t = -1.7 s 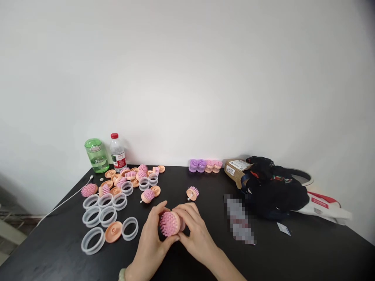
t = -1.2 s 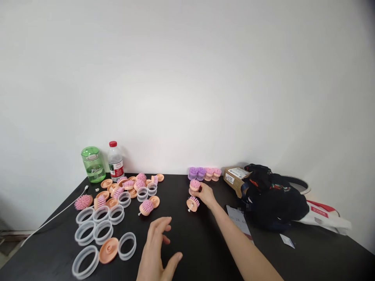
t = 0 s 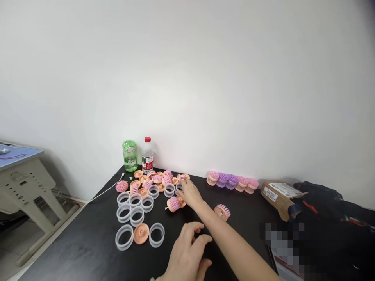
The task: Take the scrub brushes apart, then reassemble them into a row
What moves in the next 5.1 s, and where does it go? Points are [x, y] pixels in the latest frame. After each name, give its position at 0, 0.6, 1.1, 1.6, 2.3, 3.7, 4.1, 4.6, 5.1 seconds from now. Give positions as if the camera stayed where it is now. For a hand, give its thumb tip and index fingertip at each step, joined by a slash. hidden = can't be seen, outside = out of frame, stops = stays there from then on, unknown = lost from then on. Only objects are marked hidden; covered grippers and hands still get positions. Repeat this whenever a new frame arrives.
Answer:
clear plastic brush body: [179, 189] [206, 227] [207, 234] stops
clear plastic brush body: [156, 235] [160, 233] [173, 225] [176, 218] [195, 240] [198, 252] [197, 254] [197, 252] [202, 244]
pink bristle brush head: [173, 204] [173, 204] [173, 204] [175, 200] [210, 239] [214, 256] [211, 259] [209, 257] [213, 247]
left hand: [197, 262]/[212, 242] [166, 250]/[164, 224] [171, 233]/[176, 216] [185, 226]/[182, 203] [210, 257]/[205, 228] [202, 228]/[203, 252] [199, 223]/[202, 253] [200, 225]/[201, 247] [207, 236]/[206, 238]
right hand: [179, 192]/[178, 183] [205, 224]/[205, 216] [191, 224]/[189, 207] [177, 208]/[176, 204] [207, 245]/[207, 226] [216, 258]/[210, 254] [218, 264]/[208, 264] [213, 263]/[201, 260] [209, 253]/[208, 240]

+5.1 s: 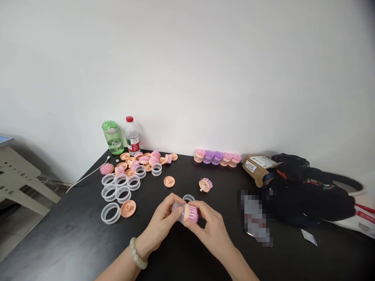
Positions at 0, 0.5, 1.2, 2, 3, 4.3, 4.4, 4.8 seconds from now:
clear plastic brush body: [180, 212] [178, 211] [178, 202] [156, 184] [183, 207] [183, 214] stops
pink bristle brush head: [191, 214] [191, 212] [167, 197] [143, 183] [171, 207] stops
peach round lid: [169, 182] [169, 182] [169, 182] [167, 183] [193, 206] [191, 218] stops
left hand: [185, 205]/[185, 207] [190, 223]/[189, 201] [179, 206]/[172, 190] [157, 184]/[146, 177] [183, 219]/[179, 201] [180, 201]/[188, 213] stops
right hand: [187, 219]/[187, 208] [187, 218]/[187, 204] [188, 212]/[185, 194] [169, 188]/[162, 184] [192, 214]/[201, 221] [197, 220]/[187, 215] [197, 222]/[187, 218] [195, 225]/[188, 214]

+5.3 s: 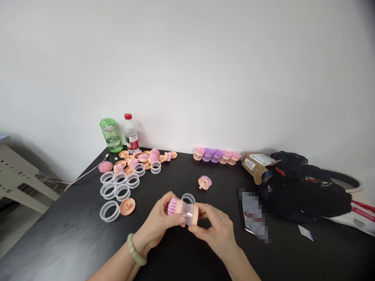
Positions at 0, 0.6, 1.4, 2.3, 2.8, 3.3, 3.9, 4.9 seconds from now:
clear plastic brush body: [187, 212] [192, 216] [186, 204] [186, 206] [188, 174] [185, 155] [186, 155] [189, 154]
pink bristle brush head: [175, 207] [178, 214] [173, 205] [174, 207] [185, 170] [184, 152] [186, 150] [190, 150]
peach round lid: [195, 215] [199, 217] [192, 205] [191, 205] [191, 175] [186, 158] [185, 157] [188, 157]
pink bristle brush head: [168, 156] [168, 156] [168, 156] [168, 156] [168, 156] [168, 156] [168, 156] [183, 171]
left hand: [188, 218]/[180, 209] [193, 231]/[187, 208] [188, 215]/[179, 199] [189, 215]/[181, 200] [179, 207]/[170, 185] [177, 209]/[174, 188] [179, 220]/[181, 193] [186, 226]/[191, 208]
right hand: [189, 220]/[193, 211] [196, 201]/[195, 229] [193, 208]/[190, 191] [189, 213]/[184, 193] [187, 178]/[183, 169] [185, 156]/[188, 153] [184, 157]/[186, 152] [183, 176]/[181, 165]

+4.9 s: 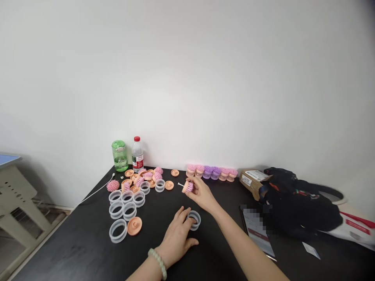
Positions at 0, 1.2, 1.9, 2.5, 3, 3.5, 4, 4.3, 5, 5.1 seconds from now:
clear plastic brush body: [193, 220] [189, 228] [189, 221] [189, 220] [189, 220] [187, 223] [183, 224] [174, 209] [174, 205] [180, 208]
pink bristle brush head: [188, 187] [198, 227] [200, 221] [201, 220] [200, 220] [199, 222] [188, 224] [168, 206] [165, 206] [169, 209]
peach round lid: [169, 185] [169, 185] [169, 185] [169, 185] [169, 185] [169, 185] [169, 185] [169, 185] [181, 200] [186, 208]
left hand: [194, 246]/[198, 226] [192, 217]/[193, 224] [199, 231]/[192, 215] [192, 222]/[190, 207] [188, 214]/[188, 208] unknown
right hand: [188, 192]/[186, 181] [196, 236]/[192, 216] [197, 226]/[195, 217] [197, 226]/[197, 212] [197, 227]/[198, 212] [196, 227]/[197, 211] [187, 231]/[187, 208] [177, 198]/[178, 186] [181, 204]/[177, 190] [187, 214]/[181, 195]

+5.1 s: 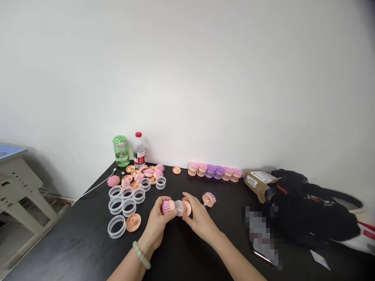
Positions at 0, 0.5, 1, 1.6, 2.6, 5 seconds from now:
clear plastic brush body: [179, 208] [191, 218] [193, 219] [194, 222] [195, 221] [186, 169]
pink bristle brush head: [168, 208] [182, 215] [184, 216] [186, 218] [186, 217] [187, 165]
peach round lid: [186, 208] [197, 220] [199, 220] [200, 225] [201, 222] [186, 171]
peach round lid: [176, 170] [176, 170] [176, 170] [176, 170] [176, 170] [180, 205]
left hand: [179, 209]/[172, 201] [187, 214]/[185, 209] [186, 212]/[188, 214] [191, 217]/[189, 223] [193, 218]/[189, 218] [179, 196]/[177, 192]
right hand: [187, 213]/[181, 193] [191, 228]/[193, 210] [194, 233]/[195, 209] [193, 231]/[196, 218] [196, 233]/[195, 212] unknown

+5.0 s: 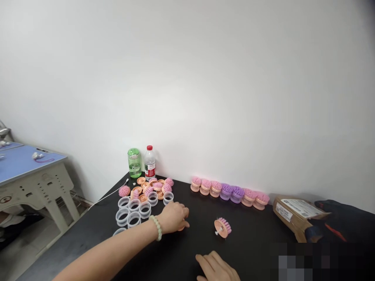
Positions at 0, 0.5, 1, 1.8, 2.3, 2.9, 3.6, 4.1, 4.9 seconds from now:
clear plastic brush body: [168, 198] [169, 212] [166, 217] [167, 219] [187, 248] [183, 264] [190, 252] [189, 251] [184, 250]
pink bristle brush head: [166, 189] [166, 189] [167, 190] [167, 213] [196, 250] [201, 269] [204, 255] [207, 256] [211, 255]
left hand: [186, 216]/[184, 211] [171, 212]/[173, 204] [172, 185]/[170, 179] [167, 221]/[166, 201] [186, 255]/[194, 226] [197, 271]/[194, 264] [188, 247]/[191, 251] [188, 251]/[193, 245] [188, 243]/[191, 249]

